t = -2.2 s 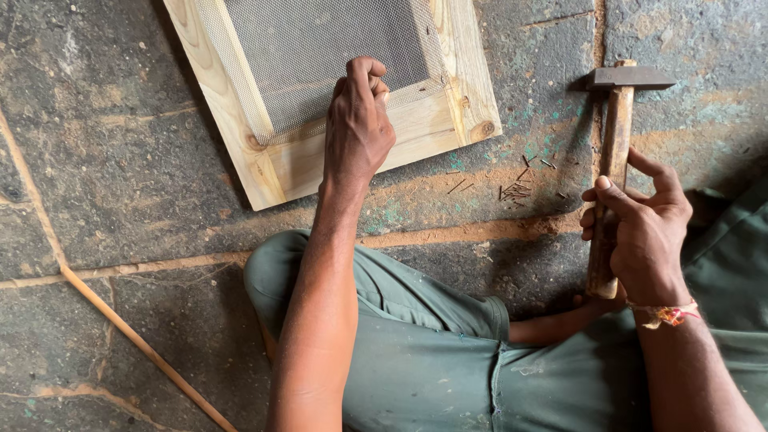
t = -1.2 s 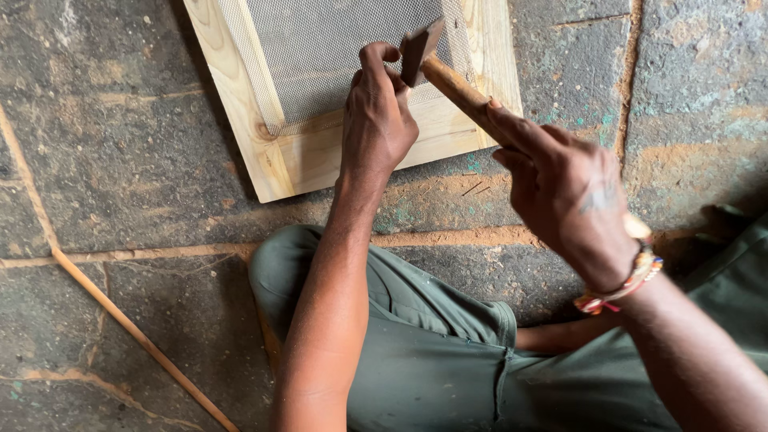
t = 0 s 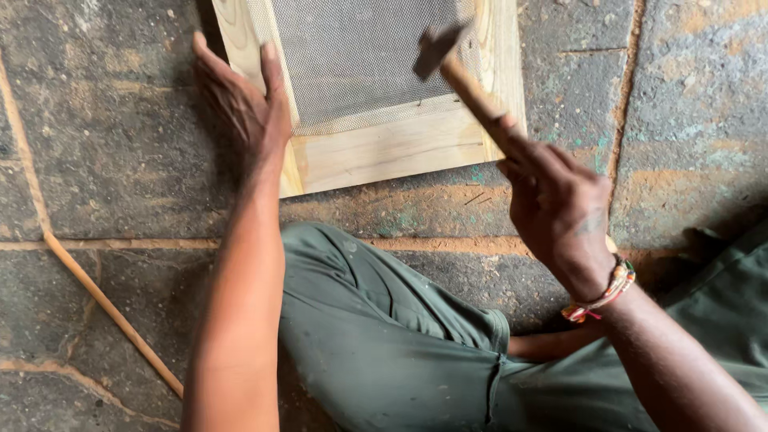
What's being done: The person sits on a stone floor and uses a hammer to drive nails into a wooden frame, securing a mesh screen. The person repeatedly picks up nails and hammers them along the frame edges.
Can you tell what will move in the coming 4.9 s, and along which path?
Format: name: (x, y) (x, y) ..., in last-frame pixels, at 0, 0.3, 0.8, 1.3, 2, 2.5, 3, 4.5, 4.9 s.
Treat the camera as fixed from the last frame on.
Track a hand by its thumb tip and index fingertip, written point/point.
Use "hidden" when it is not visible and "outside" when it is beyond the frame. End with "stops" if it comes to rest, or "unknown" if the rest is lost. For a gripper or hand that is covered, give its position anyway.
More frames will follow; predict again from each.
wooden-handled hammer: (482, 106) (497, 101) (501, 85) (509, 78) (488, 123) (459, 263) (451, 289) (498, 303) (498, 303)
wooden frame with mesh screen: (372, 66) (377, 65) (375, 68) (377, 67) (366, 57) (355, 61) (408, 63) (418, 86) (418, 86)
small green pen-like tool: hidden (635, 278) (635, 278) (635, 278) (635, 278) (635, 278) (635, 278) outside outside
left hand: (265, 50)/(189, 29) (260, 49)/(194, 26) (262, 50)/(203, 23) (266, 44)/(210, 25) (264, 38)/(212, 17) (260, 53)/(219, 44) (358, 118)/(333, 97) (451, 143)/(450, 141) (419, 119)/(420, 113)
right hand: (509, 157)/(507, 122) (514, 157)/(506, 150) (523, 137)/(528, 104) (531, 130)/(535, 89) (511, 160)/(505, 128) (474, 307)/(474, 266) (458, 323)/(462, 283) outside (511, 304)/(525, 265)

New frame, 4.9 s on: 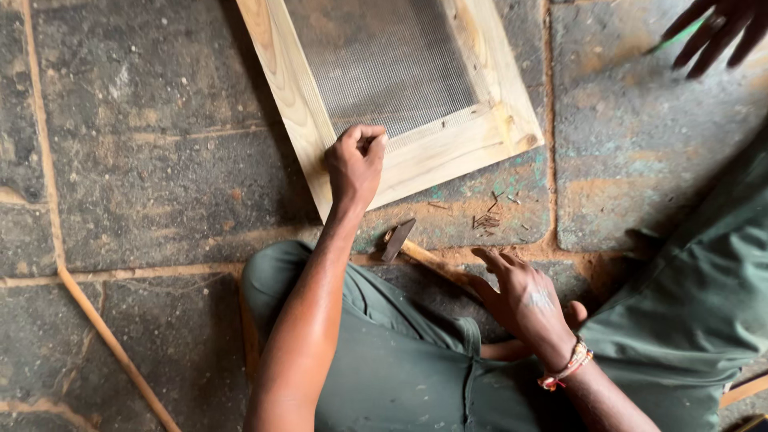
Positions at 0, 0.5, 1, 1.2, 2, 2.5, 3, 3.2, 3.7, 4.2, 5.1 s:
wooden-handled hammer: (444, 268) (442, 270) (448, 266) (469, 215) (437, 114) (435, 120) (432, 142) (448, 160) (432, 157) (405, 162) (403, 155)
wooden frame with mesh screen: (384, 78) (384, 78) (384, 78) (384, 78) (384, 78) (384, 78) (384, 78) (384, 78) (373, 98) (376, 104) (380, 109)
left hand: (379, 138)/(379, 134) (383, 143)/(383, 138) (382, 143)/(379, 131) (383, 143)/(375, 130) (380, 146)/(362, 126) (383, 148)/(365, 135) (384, 148)/(369, 141) (374, 147)/(360, 138) (342, 134)/(307, 127) (342, 134)/(323, 131) (345, 138)/(328, 134)
right hand: (469, 280)/(475, 247) (456, 293)/(462, 266) (461, 287)/(468, 268) (483, 232)/(486, 211) (450, 125)/(436, 107) (453, 134)/(442, 123) (456, 160)/(446, 148) (470, 176)/(464, 157) (467, 199)/(473, 168) (452, 184)/(447, 161) (461, 170)/(454, 144)

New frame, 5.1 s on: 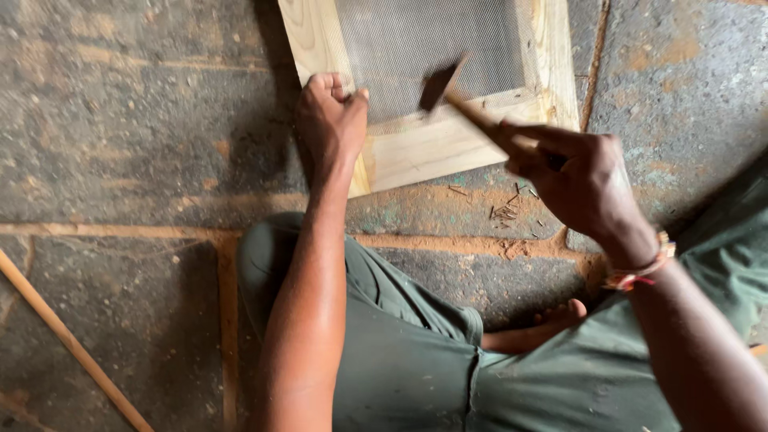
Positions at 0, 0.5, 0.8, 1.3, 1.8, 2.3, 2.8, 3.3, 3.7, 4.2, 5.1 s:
wooden-handled hammer: (494, 130) (491, 141) (499, 140) (497, 182) (499, 309) (499, 309) (499, 309) (499, 309) (472, 298) (470, 314) (470, 314)
wooden frame with mesh screen: (432, 60) (433, 61) (434, 57) (433, 60) (429, 66) (438, 78) stops
left hand: (363, 88)/(341, 79) (359, 90)/(341, 82) (358, 95)/(342, 94) (360, 87)/(337, 85) (367, 81)/(341, 69) (400, 74)/(390, 64) (463, 196)/(473, 198) (423, 104)/(421, 101) (448, 108)/(442, 111) (485, 194)/(486, 181) (494, 189)/(496, 179)
right hand: (512, 152)/(510, 119) (505, 165)/(507, 138) (504, 170)/(505, 143) (494, 213)/(493, 187) (478, 192)/(482, 212) (462, 188)/(462, 184) (486, 200)/(480, 199) (451, 299)/(452, 269) (446, 315)/(452, 284) (465, 293)/(472, 276) (516, 218)/(511, 204)

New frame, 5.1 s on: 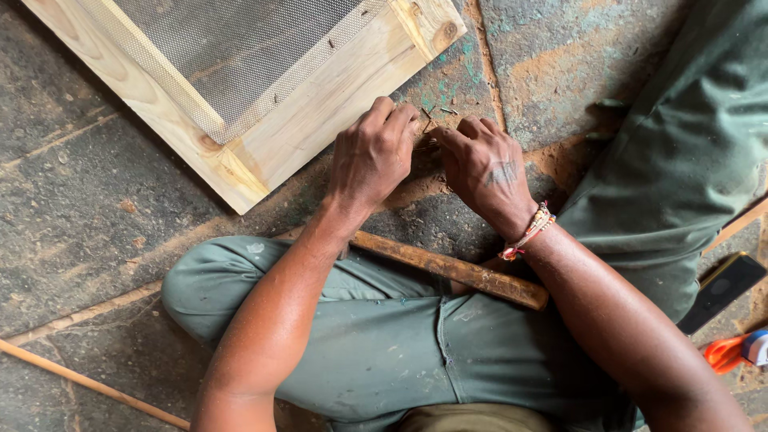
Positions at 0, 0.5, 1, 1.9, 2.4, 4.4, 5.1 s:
wooden-handled hammer: (432, 264) (432, 264) (432, 264) (432, 264) (432, 264) hidden outside
left hand: (410, 126)/(408, 115) (414, 124)/(411, 119) (419, 135)/(435, 121) (287, 63)/(286, 62) (287, 63)/(290, 70) stops
right hand: (443, 149)/(434, 135) (443, 133)/(454, 134) (442, 145)/(445, 135) (399, 198)/(411, 196) (392, 232)/(411, 223) unknown

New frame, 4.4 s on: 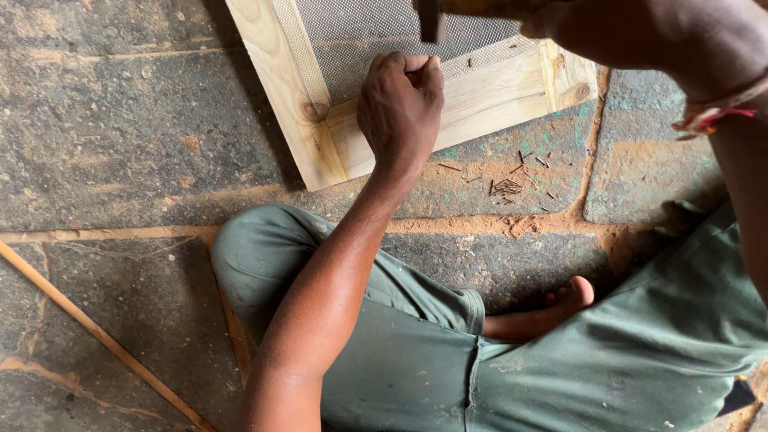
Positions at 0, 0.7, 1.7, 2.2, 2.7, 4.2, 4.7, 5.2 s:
wooden-handled hammer: hidden (507, 9) (546, 49) (487, 103) (458, 99) (501, 91) (478, 167) (531, 258)
wooden frame with mesh screen: (402, 38) (402, 38) (402, 38) (400, 35) (390, 29) (379, 17) (381, 28) (406, 27)
left hand: (435, 63)/(422, 77) (429, 63)/(420, 75) (414, 64)/(412, 72) (280, 29)/(232, 35) (286, 31)/(251, 40) (291, 32)/(259, 40) (289, 38)/(255, 47) (293, 31)/(256, 39)

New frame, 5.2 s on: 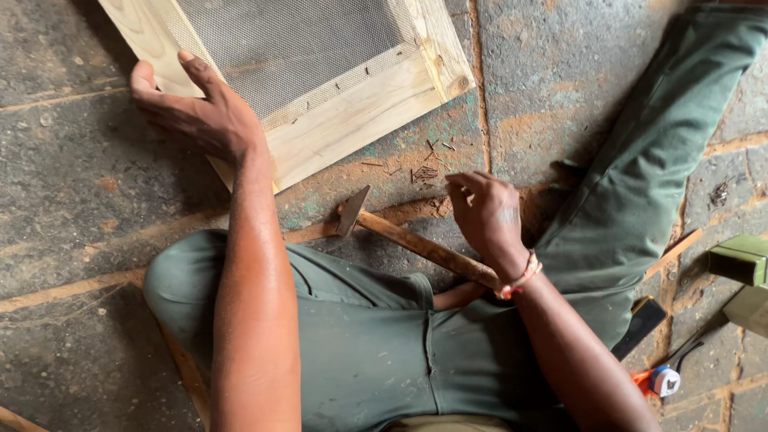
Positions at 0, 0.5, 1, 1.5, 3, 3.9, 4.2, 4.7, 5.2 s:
wooden-handled hammer: (420, 246) (420, 246) (420, 246) (420, 246) (411, 218) (409, 222) (408, 223) (406, 223) (399, 183)
wooden frame with mesh screen: (294, 50) (293, 49) (318, 33) stops
small nail: hidden hidden (433, 172) hidden (257, 95) (252, 94) (255, 96) (255, 95) (250, 92)
left hand: (186, 54)/(145, 64) (187, 55)/(143, 64) (419, 160)/(419, 155) (336, 115)/(340, 121) (253, 89)/(245, 96) (247, 89)/(240, 99) stops
right hand: (449, 190)/(445, 182) (442, 188)/(446, 188) (442, 181)/(440, 176) (410, 200)/(412, 181) (386, 220)/(391, 200) (391, 238)/(396, 211) (390, 239)/(396, 211) (390, 240)/(395, 212) (394, 202)/(386, 170)

